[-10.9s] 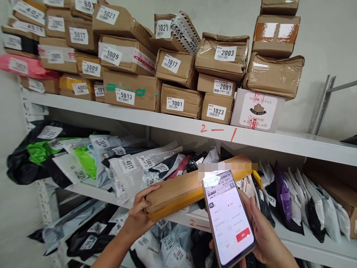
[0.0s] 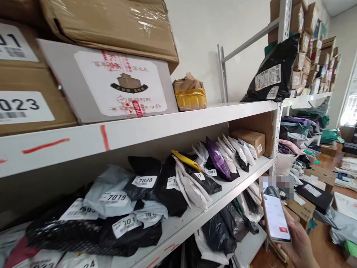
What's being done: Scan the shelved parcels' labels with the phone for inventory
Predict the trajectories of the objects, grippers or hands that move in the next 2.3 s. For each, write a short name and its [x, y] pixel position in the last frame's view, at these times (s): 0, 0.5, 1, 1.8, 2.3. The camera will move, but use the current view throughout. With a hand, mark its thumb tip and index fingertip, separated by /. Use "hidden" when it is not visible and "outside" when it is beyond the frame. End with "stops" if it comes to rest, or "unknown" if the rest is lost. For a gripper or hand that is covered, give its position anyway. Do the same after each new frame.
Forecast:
smartphone: [276, 215] [298, 256] outside [310, 242] [299, 244]
right hand: [283, 221]/[273, 199] outside/[298, 242] outside [311, 236]/[307, 224] [313, 252]/[302, 229]

